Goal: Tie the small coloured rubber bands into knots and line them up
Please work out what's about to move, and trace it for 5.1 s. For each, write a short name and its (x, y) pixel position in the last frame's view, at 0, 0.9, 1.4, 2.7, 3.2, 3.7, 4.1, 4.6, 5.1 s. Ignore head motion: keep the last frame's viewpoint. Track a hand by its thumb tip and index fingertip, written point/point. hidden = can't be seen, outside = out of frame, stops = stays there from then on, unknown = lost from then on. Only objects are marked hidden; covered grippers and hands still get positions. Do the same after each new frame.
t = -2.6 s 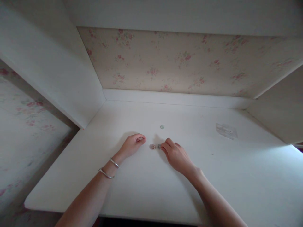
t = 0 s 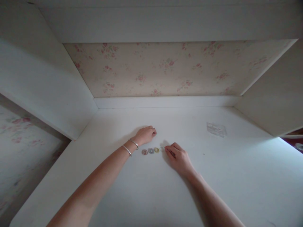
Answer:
left hand: (155, 134)/(156, 135) (163, 146)/(163, 147) (160, 143)/(160, 146) (134, 144)/(136, 144) stops
right hand: (168, 149)/(164, 151) (169, 148)/(166, 148) (169, 148)/(166, 149) (163, 142)/(161, 144) (166, 151)/(164, 152) (173, 150)/(172, 149) stops

